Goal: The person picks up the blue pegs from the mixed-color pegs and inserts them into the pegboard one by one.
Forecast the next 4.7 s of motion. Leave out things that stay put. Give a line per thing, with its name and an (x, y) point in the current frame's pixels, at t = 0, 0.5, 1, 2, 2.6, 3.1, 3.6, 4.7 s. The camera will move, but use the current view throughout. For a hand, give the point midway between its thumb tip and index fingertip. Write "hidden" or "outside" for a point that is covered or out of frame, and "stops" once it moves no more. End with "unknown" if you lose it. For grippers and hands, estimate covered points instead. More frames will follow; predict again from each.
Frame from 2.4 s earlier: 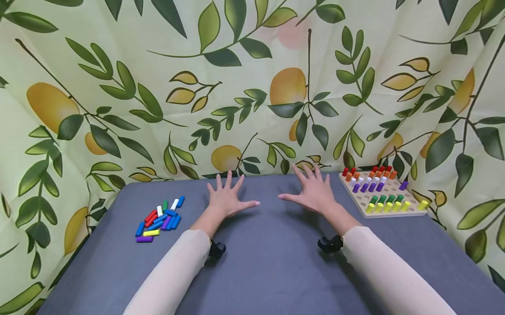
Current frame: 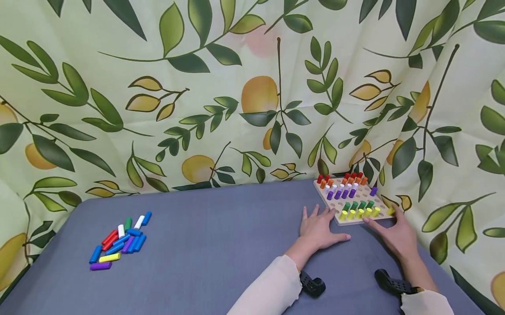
wooden pegboard with colored pegs: (353, 200) (350, 202) (347, 203) (330, 206) (318, 209) (300, 213) (280, 215) (237, 212)
left hand: (347, 223) (342, 225) (334, 225) (315, 225) (299, 227) (280, 231) (259, 235) (216, 235)
right hand: (387, 212) (385, 216) (378, 225) (364, 225) (349, 227) (331, 231) (311, 232) (268, 225)

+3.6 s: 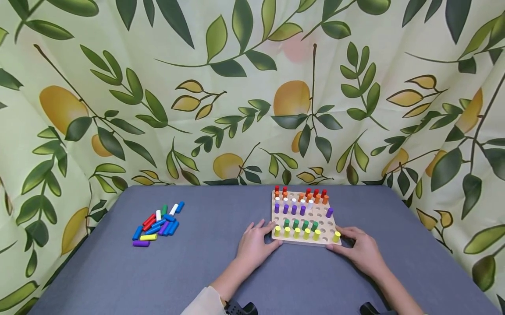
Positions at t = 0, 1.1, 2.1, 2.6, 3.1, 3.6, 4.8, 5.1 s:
wooden pegboard with colored pegs: (304, 217) (262, 210) (253, 208) stops
blue peg: (180, 207) (180, 207) (180, 207) (180, 207) (180, 207) (184, 209) (193, 208) (193, 207)
left hand: (282, 234) (241, 229) (226, 226) (201, 206) (188, 206) (190, 208) (194, 207) (195, 207)
right hand: (336, 238) (292, 226) (280, 222) stops

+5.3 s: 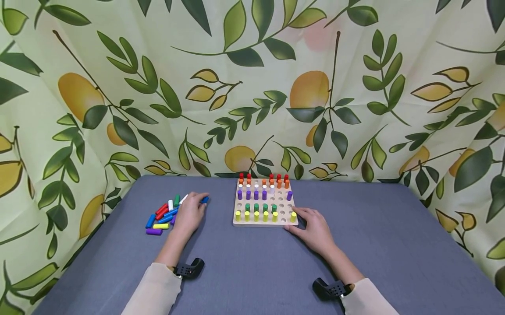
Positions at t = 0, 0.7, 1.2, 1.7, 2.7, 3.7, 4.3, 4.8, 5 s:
blue peg: (204, 200) (211, 200) (229, 191) (237, 195) (239, 199) stops
left hand: (208, 200) (215, 200) (233, 192) (240, 194) (241, 198) (230, 204) (203, 196) (194, 204) (189, 211)

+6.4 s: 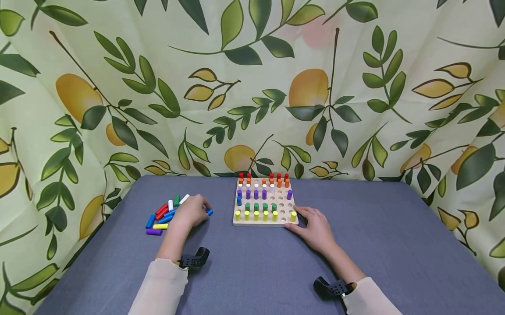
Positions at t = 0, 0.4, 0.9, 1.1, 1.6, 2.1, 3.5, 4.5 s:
blue peg: (209, 213) (213, 203) (218, 200) (225, 198) (236, 185) (245, 185) (247, 196) (247, 199)
left hand: (209, 215) (217, 205) (223, 202) (229, 201) (241, 187) (250, 187) (251, 197) (250, 200)

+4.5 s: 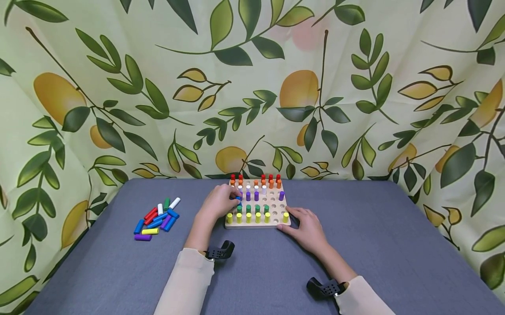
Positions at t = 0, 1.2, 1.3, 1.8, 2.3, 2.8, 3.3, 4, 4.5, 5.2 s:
blue peg: (170, 224) (170, 224) (170, 224) (168, 221) (166, 218) (169, 219) (179, 220) (207, 209) (222, 201) (220, 200)
left hand: (242, 201) (230, 203) (223, 205) (185, 213) (172, 218) (173, 220) (180, 222) (209, 211) (223, 201) (222, 201)

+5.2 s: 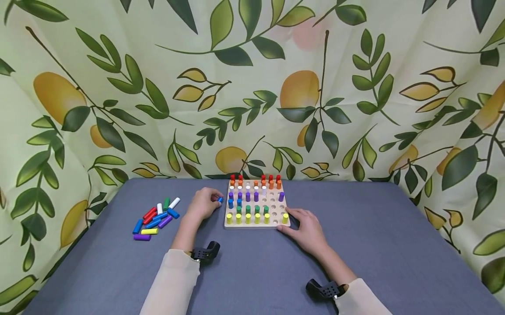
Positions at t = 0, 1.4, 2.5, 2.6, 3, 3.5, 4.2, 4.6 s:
blue peg: (220, 200) (244, 191) (247, 199) stops
left hand: (222, 201) (248, 193) (252, 200) (252, 201) (252, 202) (250, 202) (207, 197) (184, 197)

